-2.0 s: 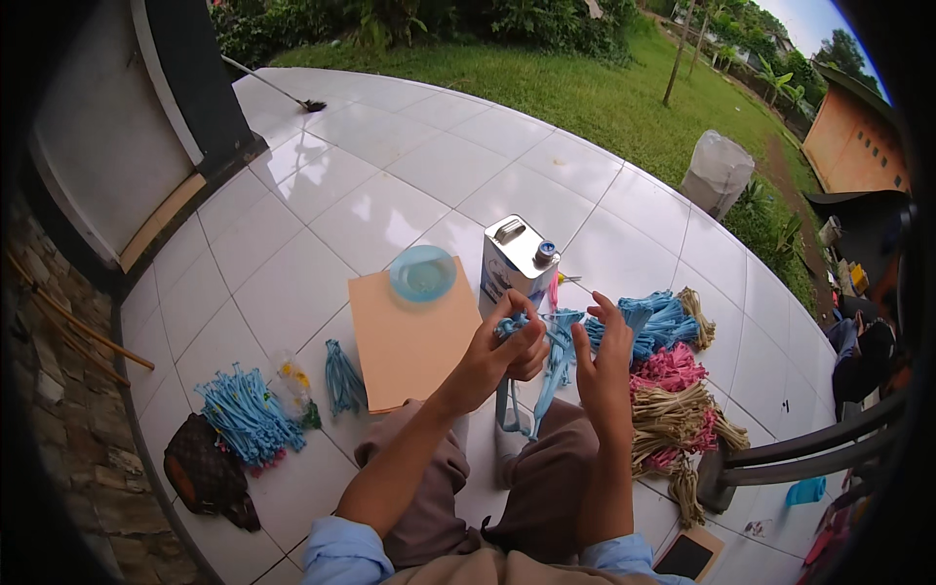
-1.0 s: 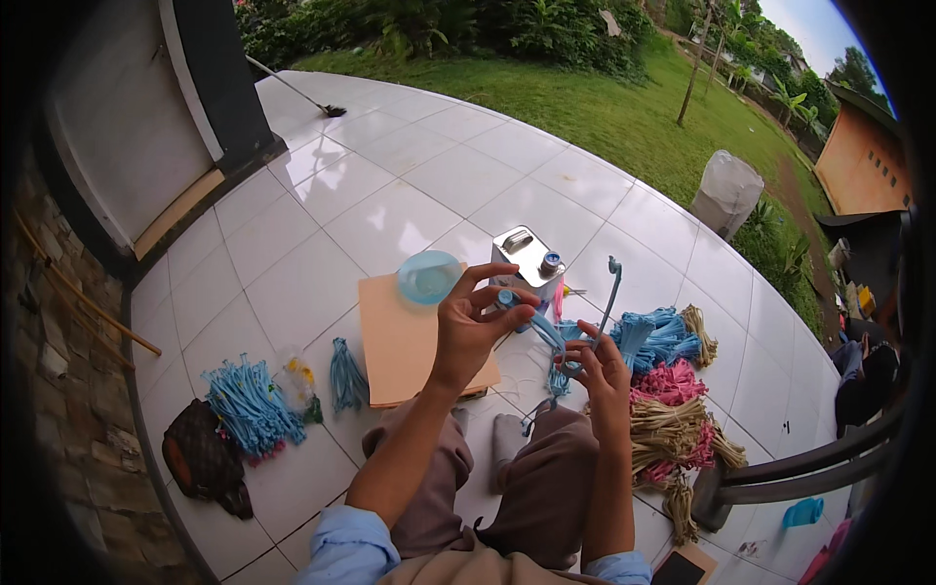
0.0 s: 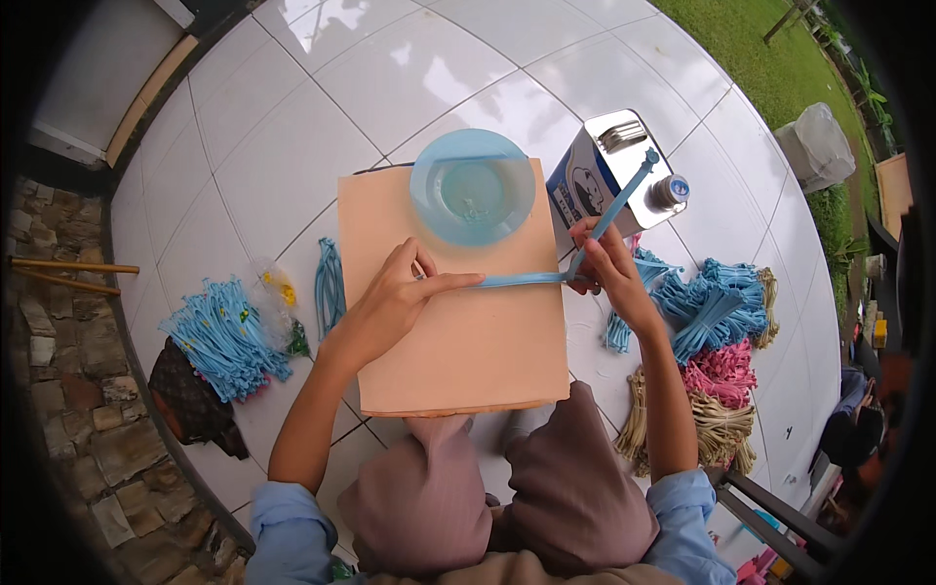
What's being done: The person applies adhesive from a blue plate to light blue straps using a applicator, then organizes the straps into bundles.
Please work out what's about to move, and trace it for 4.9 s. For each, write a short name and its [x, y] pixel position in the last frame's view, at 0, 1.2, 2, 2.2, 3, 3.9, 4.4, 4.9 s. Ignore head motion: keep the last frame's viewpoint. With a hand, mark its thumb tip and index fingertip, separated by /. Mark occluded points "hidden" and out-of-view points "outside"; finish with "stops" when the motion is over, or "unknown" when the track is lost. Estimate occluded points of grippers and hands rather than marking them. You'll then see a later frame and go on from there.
light blue sandal strap pair: [563, 275] [553, 269] [542, 272] [530, 273] [540, 273] [538, 268] [589, 310] [760, 402]
left hand: [436, 300]/[473, 282] [422, 304]/[471, 291] [471, 322]/[506, 279] [466, 319]/[504, 279] [469, 315]/[506, 279] [470, 315]/[506, 279] [483, 317]/[500, 309] [725, 431]/[752, 462]
right hand: [585, 236]/[568, 232] [571, 220]/[555, 229] [564, 228]/[574, 185] [558, 237]/[515, 208] [564, 249]/[528, 226] [569, 276]/[545, 255] [610, 311]/[623, 293] [866, 292]/[838, 184]

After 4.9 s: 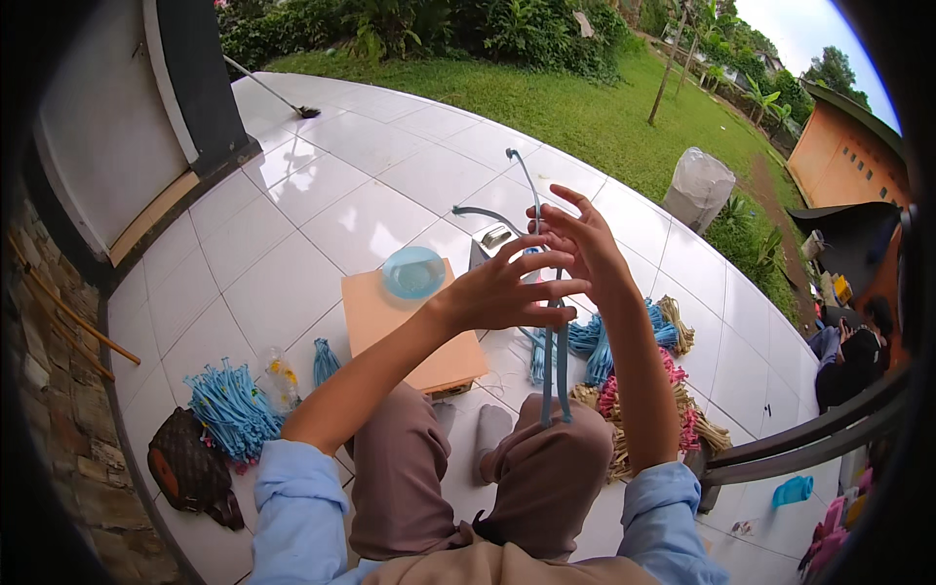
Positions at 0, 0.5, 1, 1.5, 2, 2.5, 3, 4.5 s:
light blue sandal strap pair: [553, 285] [621, 278] [597, 304] [585, 248] [481, 303] [470, 306] [466, 308] [462, 311]
left hand: [555, 315]/[573, 314] [597, 293]/[596, 287] [569, 322]/[565, 320] [428, 279]/[434, 269] [462, 298]/[468, 282] [424, 331]/[429, 318] stops
right hand: [549, 209]/[554, 190] [609, 300]/[614, 276] [612, 295]/[606, 265] [583, 247]/[577, 229] [482, 295]/[481, 266] [474, 322]/[462, 277] [471, 321]/[467, 280] [464, 303]/[455, 282]

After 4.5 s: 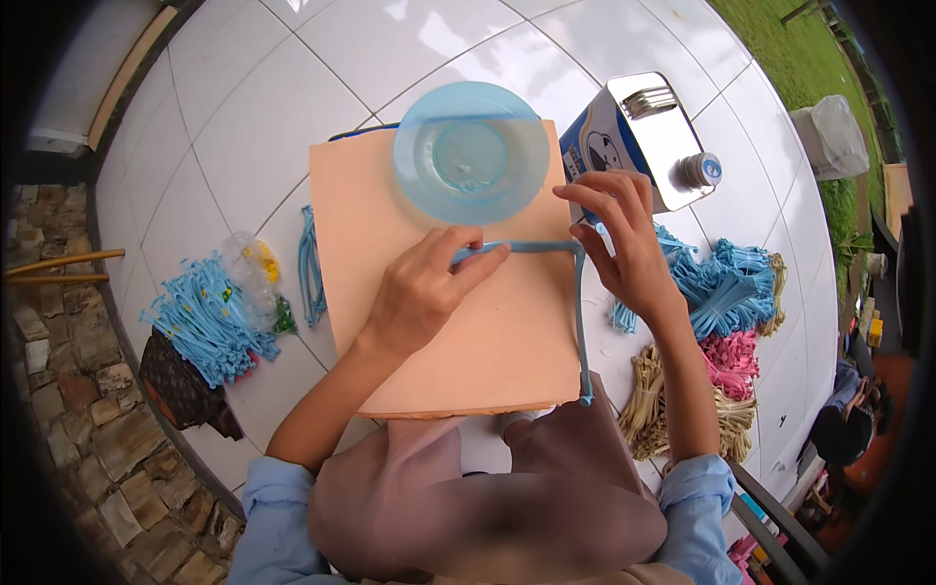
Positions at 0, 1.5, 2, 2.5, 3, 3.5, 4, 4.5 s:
light blue sandal strap pair: [563, 247] [543, 249] [568, 250] [572, 241] [570, 239] [567, 240] [548, 240] [515, 247]
right hand: [572, 231]/[568, 191] [523, 246]/[545, 219] [568, 271]/[606, 225] [587, 254]/[609, 209] [587, 257]/[611, 221] [577, 264]/[608, 231] [571, 236]/[572, 200] [508, 203]/[501, 183]

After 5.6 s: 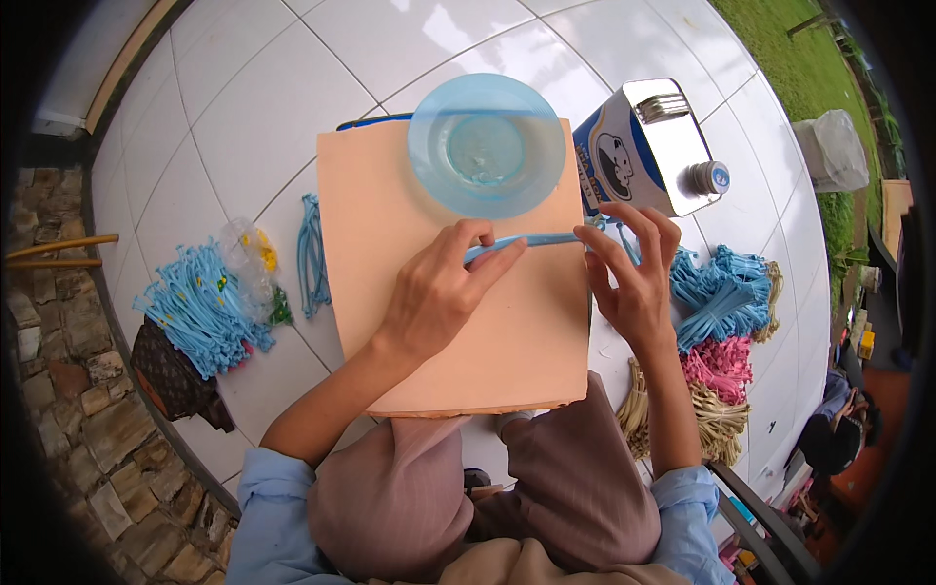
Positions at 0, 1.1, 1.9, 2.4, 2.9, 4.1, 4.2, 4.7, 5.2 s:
light blue sandal strap pair: [556, 238] outside [326, 246] hidden hidden hidden hidden hidden hidden
light blue sandal strap pair: hidden hidden hidden hidden [677, 303] [672, 273] [702, 286] [786, 292] [766, 408]
left hand: [481, 265]/[518, 242] outside/[219, 311] [327, 268]/[304, 249] [112, 260]/[119, 215] [670, 295]/[671, 285] [651, 289]/[673, 261] [691, 291]/[714, 278] [774, 366]/[753, 324] [721, 394]/[702, 381]

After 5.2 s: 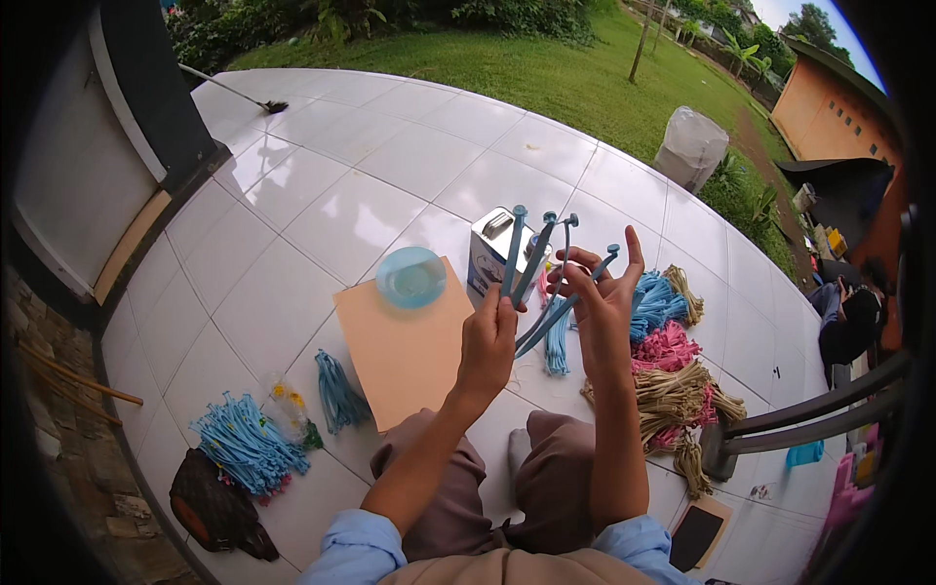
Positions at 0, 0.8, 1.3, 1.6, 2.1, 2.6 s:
light blue sandal strap pair: [535, 285] [524, 337] [471, 386] [501, 400] [559, 339] [538, 351]
left hand: [509, 294]/[516, 304] [525, 304]/[510, 298] [421, 317]/[434, 360] [447, 314]/[467, 315] [558, 279]/[585, 268] [457, 326]/[476, 289]
right hand: [577, 260]/[625, 231] [532, 291]/[545, 247] [498, 298]/[489, 260] [567, 296]/[578, 270] [552, 357]/[574, 315] [564, 325]/[595, 292]

